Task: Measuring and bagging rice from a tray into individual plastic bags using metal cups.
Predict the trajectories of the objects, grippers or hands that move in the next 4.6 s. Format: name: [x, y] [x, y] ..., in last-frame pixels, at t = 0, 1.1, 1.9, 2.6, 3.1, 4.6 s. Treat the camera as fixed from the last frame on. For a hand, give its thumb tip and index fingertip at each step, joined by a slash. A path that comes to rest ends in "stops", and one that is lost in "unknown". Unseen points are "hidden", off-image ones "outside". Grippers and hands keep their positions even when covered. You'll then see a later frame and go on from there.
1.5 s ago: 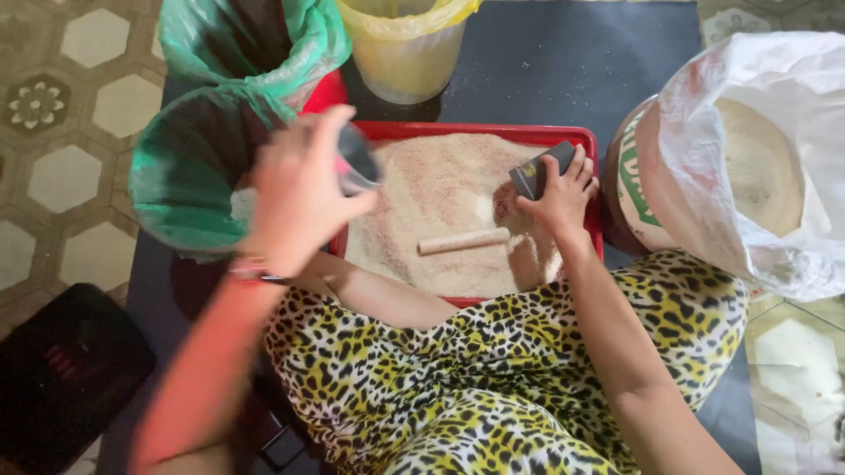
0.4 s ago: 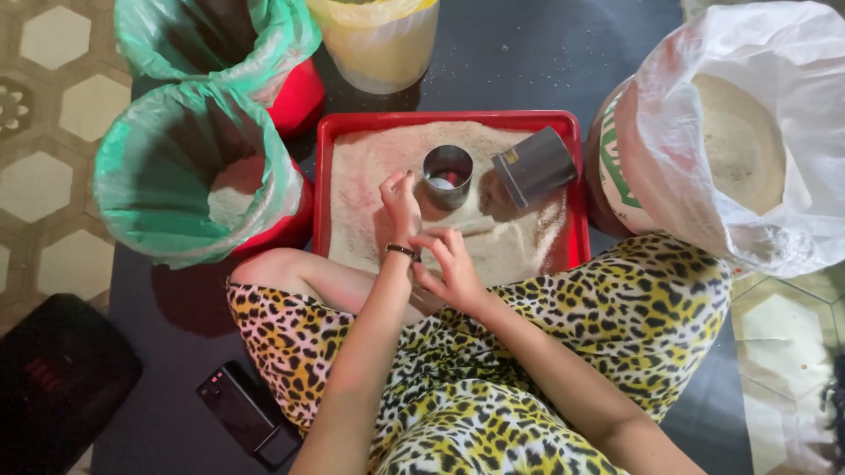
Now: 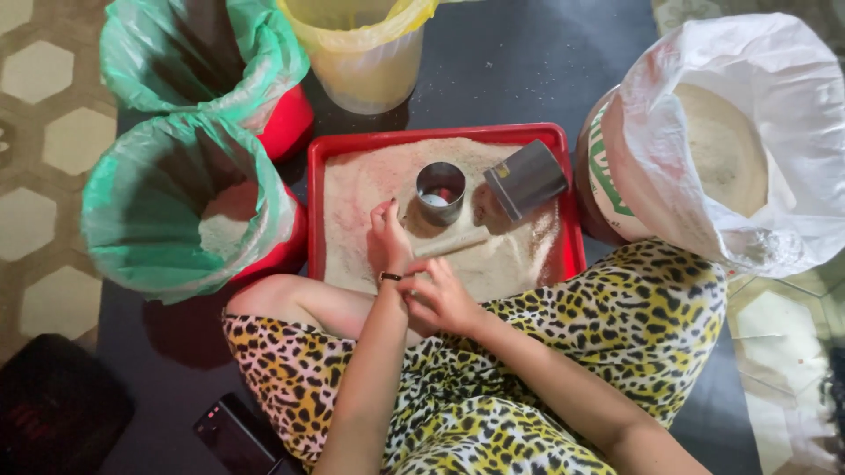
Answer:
small shiny metal cup: [440, 193] [440, 193] [440, 193] [440, 193] [440, 193] [371, 189]
large dark gray scoop cup: [526, 179] [526, 179] [526, 179] [526, 179] [526, 179] [509, 156]
left hand: [395, 201]/[396, 205] [401, 205]/[397, 206] [404, 206]/[401, 208] [407, 206]/[403, 207] [406, 206]/[403, 208] [392, 196]/[382, 186]
right hand: [403, 300]/[395, 286] [407, 294]/[397, 279] [406, 296]/[399, 280] [405, 296]/[397, 283] [406, 294]/[396, 280] [483, 197]/[509, 139]

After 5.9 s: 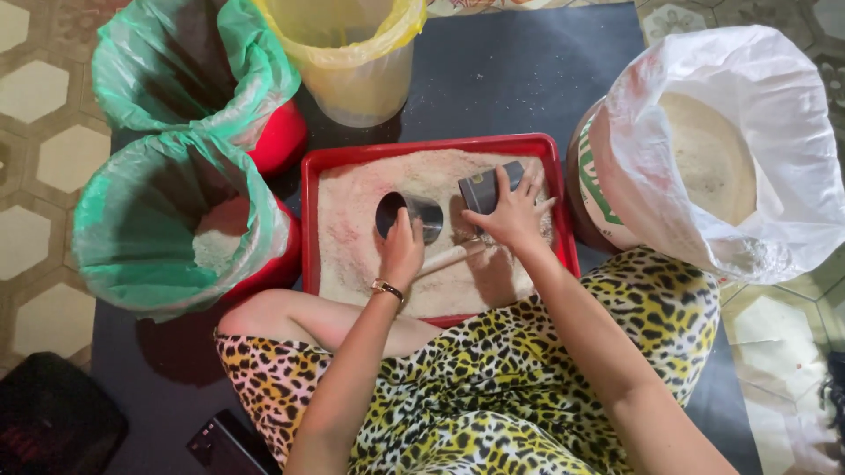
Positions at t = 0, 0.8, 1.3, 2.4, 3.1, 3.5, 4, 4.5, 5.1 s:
small shiny metal cup: [408, 218] [441, 205] [426, 201] [426, 210] [426, 210] [427, 211] [337, 221] [134, 319] [120, 259]
large dark gray scoop cup: [492, 189] [507, 163] [467, 165] [498, 184] [501, 186] [502, 187] stops
pale wooden leveling stick: [448, 257] [448, 257] [448, 257] [426, 238] [434, 208] [433, 259] stops
left hand: [419, 221]/[406, 211] [453, 228]/[457, 224] [421, 239]/[427, 216] [414, 256]/[410, 236] [413, 219]/[418, 202] [437, 240]/[422, 216] [364, 233]/[309, 220] [176, 305]/[73, 307] [158, 243]/[137, 214]
right hand: [463, 216]/[498, 168] [484, 188]/[529, 138] [453, 213]/[472, 162] [478, 227]/[480, 178] [481, 228]/[483, 181] [481, 230]/[482, 181] [479, 225]/[481, 182] stops

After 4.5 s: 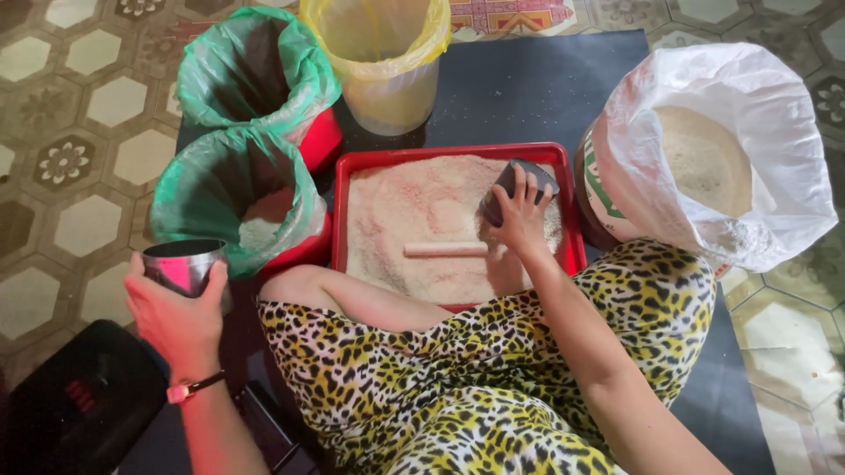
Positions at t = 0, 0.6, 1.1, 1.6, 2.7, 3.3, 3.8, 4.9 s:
small shiny metal cup: [186, 270] [174, 228] [394, 201] [445, 224] [432, 231] [451, 215] [446, 219] [440, 225]
large dark gray scoop cup: [516, 193] [517, 194] [522, 204] [523, 215] [494, 210] [513, 196] [501, 187] [487, 189]
pale wooden leveling stick: [446, 248] [446, 248] [446, 248] [446, 248] [446, 248] [446, 248] [446, 248] [414, 202]
left hand: [219, 266]/[138, 256] [205, 220]/[191, 193] [416, 227]/[366, 162] [469, 246]/[426, 204] [446, 239]/[429, 227] [468, 229]/[467, 224] [457, 248]/[454, 238] [409, 216]/[402, 201]
right hand: [490, 224]/[497, 188] [488, 226]/[496, 189] [507, 245]/[526, 190] [504, 236]/[534, 190] [478, 234]/[505, 193] [496, 209]/[541, 183] [475, 221]/[518, 183] [465, 228]/[485, 197]

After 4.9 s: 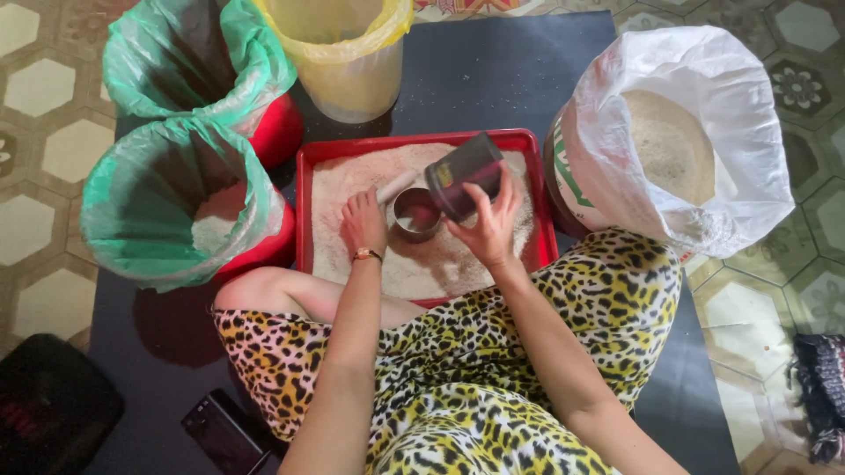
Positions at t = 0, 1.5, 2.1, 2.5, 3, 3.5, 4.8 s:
small shiny metal cup: [417, 214] [417, 212] [380, 202] [129, 301] [157, 280] [193, 246] [413, 195]
large dark gray scoop cup: [465, 175] [484, 180] [484, 183] [483, 183] [485, 184] [487, 183] [495, 184]
pale wooden leveling stick: [389, 190] [441, 262] stops
left hand: [385, 205]/[377, 190] [443, 238]/[419, 188] [410, 212]/[340, 177] [159, 299]/[38, 306] [206, 272]/[123, 233] [223, 268]/[182, 209] [436, 220]/[407, 167]
right hand: [443, 216]/[463, 184] [460, 206]/[473, 165] [461, 205]/[477, 164] [461, 209]/[476, 166] [463, 210]/[479, 166] [461, 210]/[477, 167] [466, 210]/[506, 165]

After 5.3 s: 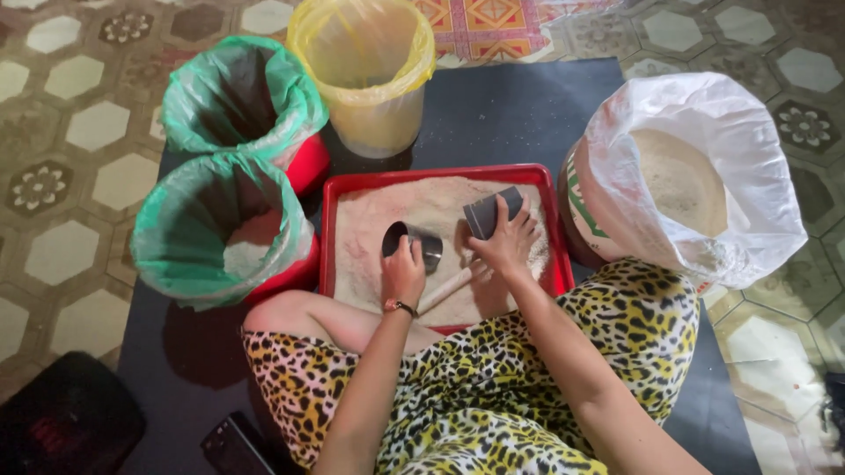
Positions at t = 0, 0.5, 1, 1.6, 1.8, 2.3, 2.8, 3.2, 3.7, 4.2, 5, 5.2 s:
small shiny metal cup: [412, 247] [418, 239] [420, 237] [423, 237] [423, 243] [419, 253] [428, 244] [435, 242] stops
large dark gray scoop cup: [494, 214] [483, 221] [483, 224] [494, 234] [495, 239] [494, 248] [501, 199] [463, 198] [470, 193] [495, 211] stops
pale wooden leveling stick: [449, 286] [449, 286] [449, 286] [449, 286] [449, 286] [449, 286] [449, 286] [445, 284] [441, 282] [437, 280] [450, 232] [459, 243]
left hand: [418, 241]/[414, 247] [428, 243]/[425, 241] [430, 250]/[424, 237] [438, 259]/[440, 240] [440, 268]/[425, 246] [431, 283]/[414, 264] [436, 268]/[424, 264] [438, 268]/[424, 249] [437, 273]/[408, 254] [441, 296]/[435, 281] [454, 246]/[443, 234] [464, 251]/[455, 243]
right hand: [469, 242]/[498, 194] [460, 243]/[490, 202] [468, 226]/[505, 204] [502, 227]/[528, 229] [500, 238]/[529, 235] [503, 243]/[529, 243] [492, 214]/[537, 172] [448, 239]/[470, 192] [457, 235]/[472, 193] [480, 241]/[497, 199] stops

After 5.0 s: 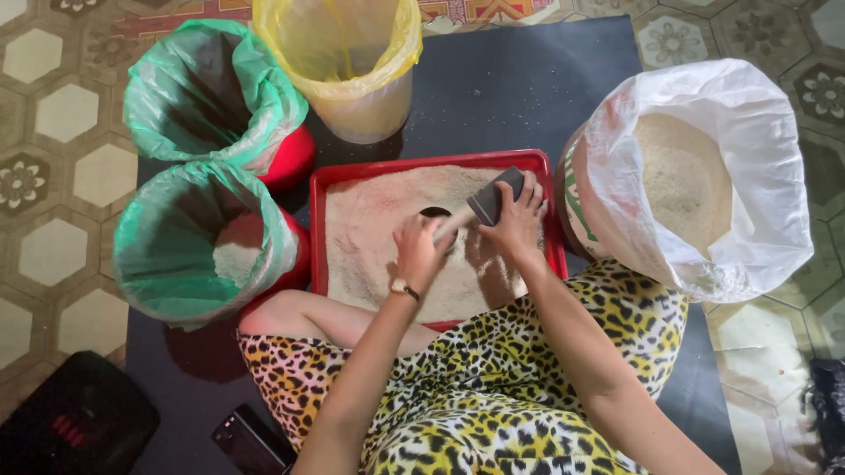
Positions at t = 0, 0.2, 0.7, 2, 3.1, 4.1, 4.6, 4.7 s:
small shiny metal cup: [437, 226] [434, 229] [426, 227] [171, 300] [347, 232] [398, 235] [402, 233] [408, 237]
large dark gray scoop cup: [496, 198] [498, 199] [500, 195] [496, 200] [499, 200] [498, 194] [472, 197] [468, 202]
pale wooden leveling stick: [450, 224] [459, 238] [453, 267] stops
left hand: [455, 235]/[444, 222] [465, 243]/[456, 233] [453, 247]/[408, 202] [211, 296]/[124, 255] [380, 251]/[337, 209] [392, 229]/[392, 237] [403, 236]/[400, 232] [414, 240]/[407, 234]
right hand: [480, 229]/[499, 183] [482, 230]/[500, 185] [483, 227]/[502, 182] [480, 231]/[497, 185] [477, 231]/[498, 186] [478, 225]/[501, 182] [454, 231]/[476, 188] [451, 236]/[472, 191]

